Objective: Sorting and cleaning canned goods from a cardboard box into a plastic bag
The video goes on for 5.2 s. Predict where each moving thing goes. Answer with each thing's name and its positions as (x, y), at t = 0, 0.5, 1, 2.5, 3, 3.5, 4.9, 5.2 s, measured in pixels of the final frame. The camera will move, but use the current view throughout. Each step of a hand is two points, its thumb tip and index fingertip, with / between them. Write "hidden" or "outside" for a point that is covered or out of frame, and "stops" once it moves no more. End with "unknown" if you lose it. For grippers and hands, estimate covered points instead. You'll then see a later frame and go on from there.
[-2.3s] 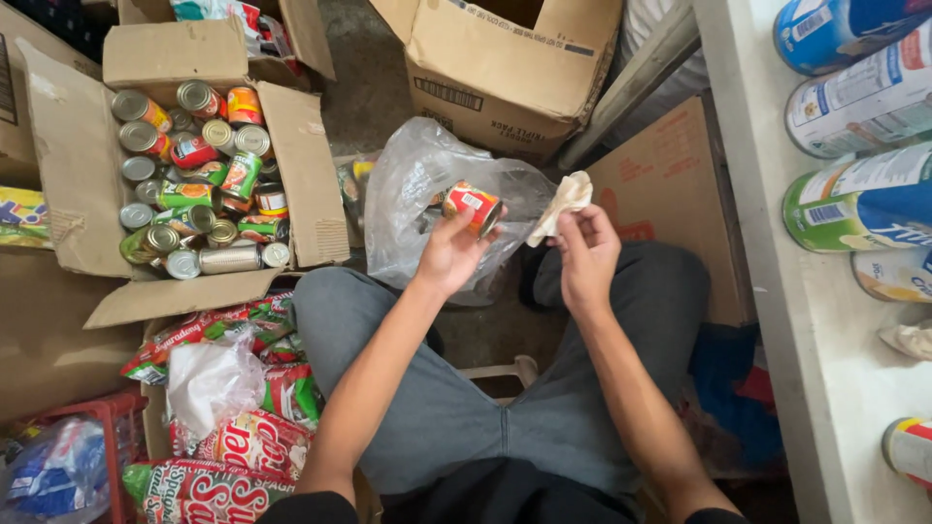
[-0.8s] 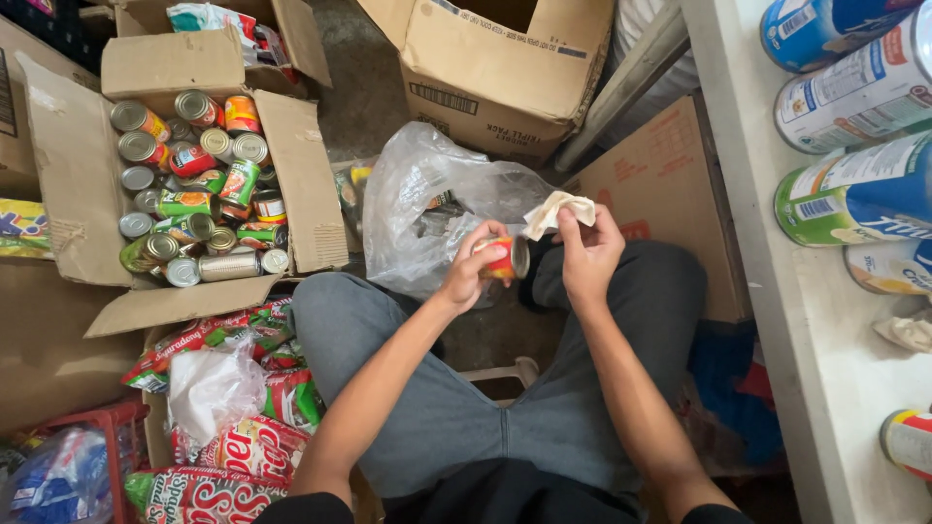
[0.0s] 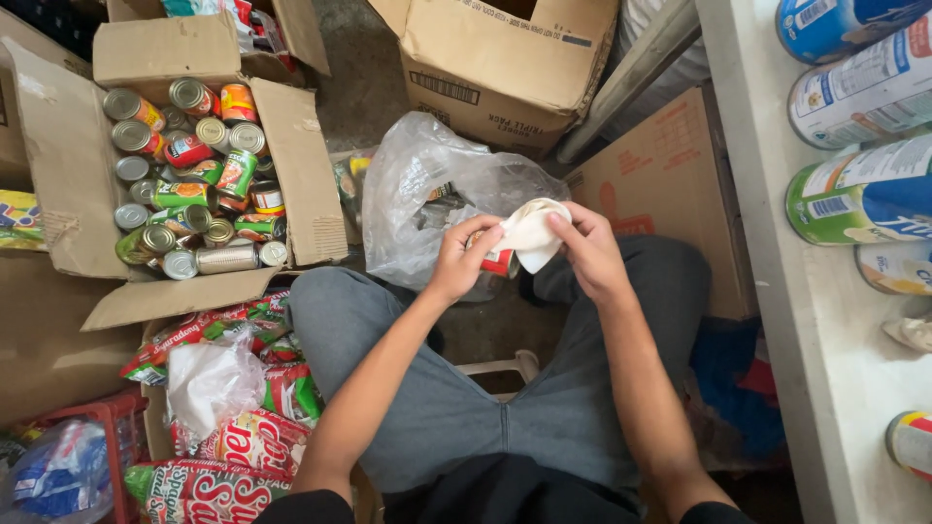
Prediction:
small red and orange can: (497, 259) (503, 267) (489, 241) (485, 245) (487, 250) (488, 251) (502, 237) (495, 231)
crumpled white wiping cloth: (533, 230) (516, 236) (547, 222) (512, 232) (505, 263) (511, 270) (527, 236) (546, 206)
left hand: (502, 231)/(509, 231) (511, 245)/(519, 245) (467, 200)/(492, 218) (480, 225)/(488, 235) (483, 229)/(492, 237) (481, 228)/(490, 240) (521, 242)/(490, 199) (490, 223)/(490, 208)
right hand: (545, 213)/(539, 208) (516, 259)/(526, 208) (555, 224)/(567, 209) (510, 248)/(513, 251) (510, 264)/(511, 267) (512, 263)/(517, 266) (528, 227)/(527, 234) (565, 203)/(556, 200)

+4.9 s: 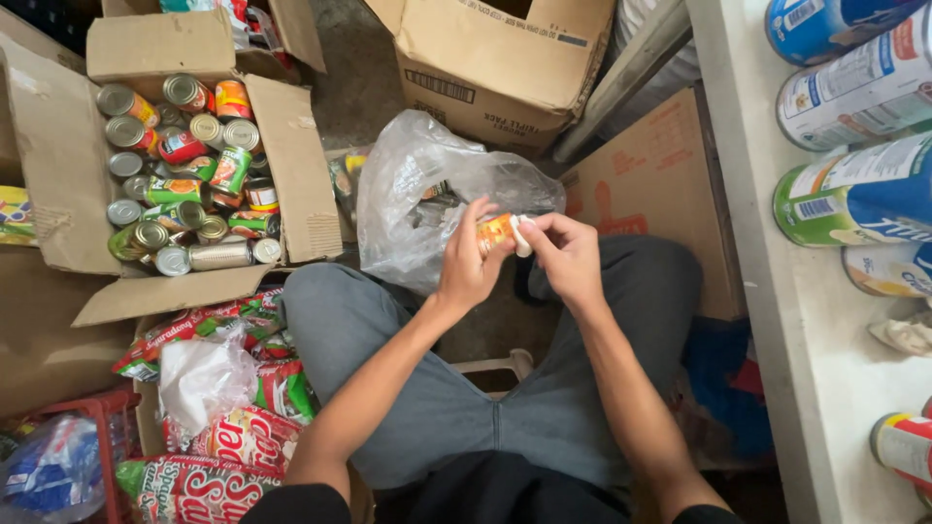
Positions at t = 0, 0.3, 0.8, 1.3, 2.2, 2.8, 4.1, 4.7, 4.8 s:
small red and orange can: (497, 234) (490, 229) (504, 238) (486, 246) (488, 232) (492, 236) (503, 262) (503, 258) (500, 254)
crumpled white wiping cloth: (521, 234) (541, 205) (527, 213) (508, 241) (547, 197) (515, 214) (496, 235) (500, 230) (500, 228)
left hand: (515, 240)/(484, 197) (485, 222)/(485, 206) (512, 245)/(496, 214) (508, 265)/(500, 247) (510, 245)/(485, 220) (514, 253)/(490, 232) (509, 275)/(496, 249) (504, 266)/(495, 248) (504, 264)/(494, 246)
right hand: (522, 225)/(521, 232) (560, 202)/(551, 198) (542, 214)/(539, 207) (515, 246)/(511, 241) (558, 205)/(552, 199) (522, 227)/(526, 218) (501, 243)/(500, 242) (503, 242)/(505, 240) (504, 239)/(506, 237)

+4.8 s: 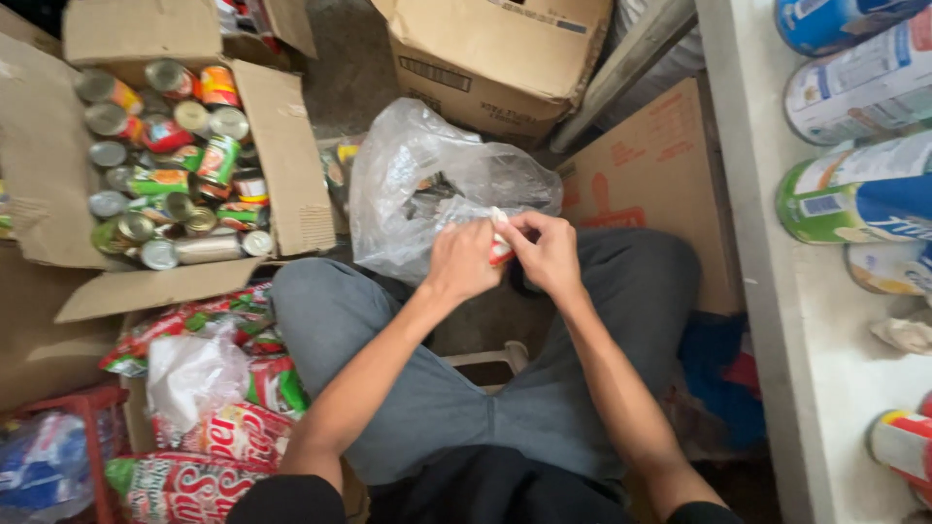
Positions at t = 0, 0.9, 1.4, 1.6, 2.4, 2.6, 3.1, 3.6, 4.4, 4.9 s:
small red and orange can: (498, 246) (479, 241) (485, 239) (490, 233) (483, 216) (464, 211) (488, 228) (485, 225) (487, 230) (492, 217)
crumpled white wiping cloth: (499, 220) (501, 227) (490, 227) (505, 213) (504, 212) (538, 195) (514, 214) (506, 212) (504, 209) (517, 197)
left hand: (502, 257)/(492, 238) (499, 260)/(497, 242) (501, 260)/(484, 219) (506, 257)/(492, 204) (480, 232)/(473, 184) (485, 229)/(461, 192) (511, 252)/(498, 214) (506, 252)/(489, 203) (504, 249)/(492, 209) (496, 238)/(476, 191)
right hand: (503, 232)/(505, 229) (510, 237)/(512, 241) (491, 236)/(496, 237) (505, 222)/(508, 224) (511, 214)/(509, 219) (550, 198)/(545, 195) (523, 223)/(521, 215) (513, 231)/(512, 226) (508, 225)/(514, 217) (518, 210)/(522, 209)

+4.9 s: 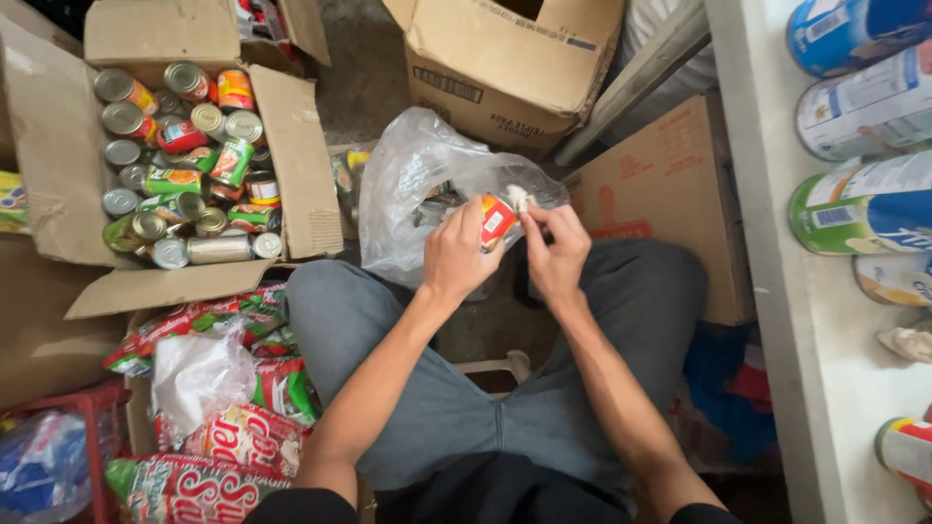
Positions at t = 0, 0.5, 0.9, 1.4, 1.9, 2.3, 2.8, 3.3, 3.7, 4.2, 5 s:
small red and orange can: (494, 220) (489, 226) (484, 233) (484, 245) (481, 240) (486, 244) (480, 215) (659, 257) outside outside hidden
crumpled white wiping cloth: (518, 199) (499, 226) (507, 226) (505, 231) (511, 220) (504, 250) (566, 208) hidden hidden hidden (565, 253)
left hand: (497, 241)/(478, 194) (512, 251)/(502, 229) (502, 264)/(503, 236) (495, 276)/(507, 235) (496, 266)/(505, 222) (493, 265)/(507, 224) (500, 245)/(491, 203) (662, 317)/(674, 215) outside outside (637, 133)/(668, 59)
right hand: (520, 213)/(524, 211) (493, 240)/(494, 240) (505, 238)/(508, 235) (509, 242)/(510, 237) (511, 238)/(512, 238) (509, 253)/(513, 257) (574, 203)/(576, 201) (556, 225)/(563, 197) (553, 234)/(558, 236) (577, 232)/(582, 235) (580, 267)/(582, 265)

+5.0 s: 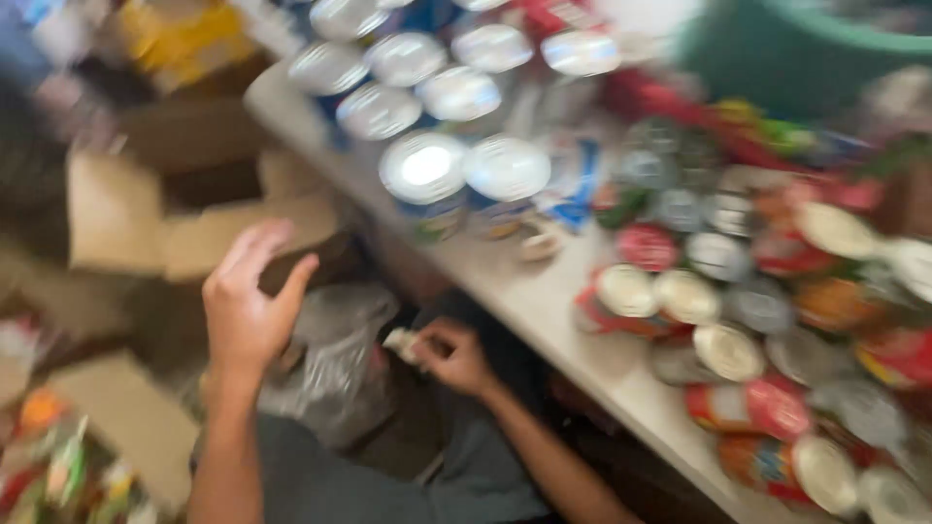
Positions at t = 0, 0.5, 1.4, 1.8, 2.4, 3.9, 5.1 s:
crumpled white wiping cloth: (402, 344) (428, 363) (505, 387) (533, 387) (433, 337) (309, 370) (313, 387)
left hand: (316, 265)/(283, 220) (336, 378)/(329, 368) (381, 350)/(376, 348) (393, 357)/(389, 360) (310, 342)/(319, 336) (295, 338)/(336, 335) (263, 359)/(321, 338)
right hand: (421, 346)/(422, 343) (436, 365)/(440, 359) (518, 395)/(519, 375) (543, 398)/(545, 381) (444, 339)/(444, 332) (312, 372)/(316, 378) (311, 389)/(324, 387)

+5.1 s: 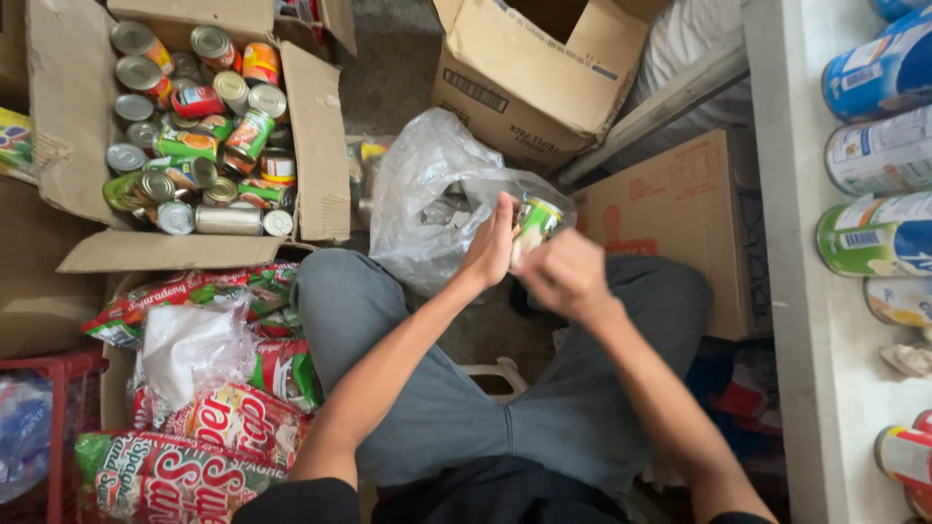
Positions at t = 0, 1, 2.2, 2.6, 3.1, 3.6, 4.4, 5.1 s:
crumpled white wiping cloth: (524, 253) (543, 224) (579, 191) (545, 242) (515, 263) (562, 206) (554, 191) (518, 237)
green Fresca tuna can: (533, 233) (526, 236) (525, 237) (518, 218) (527, 241) (526, 248) (520, 237) (504, 217)
left hand: (506, 194)/(530, 211) (538, 236)/(528, 219) (515, 194)/(543, 234) (509, 190)/(532, 207) (519, 207)/(533, 221) (524, 217)/(523, 228) (522, 209)/(520, 223) (493, 195)/(509, 206)
right hand: (523, 254)/(531, 260) (540, 239)/(548, 253) (575, 217)/(575, 223) (542, 262)/(543, 257) (523, 271)/(527, 275) (562, 229)/(566, 240) (493, 277)/(539, 214) (470, 303)/(509, 240)

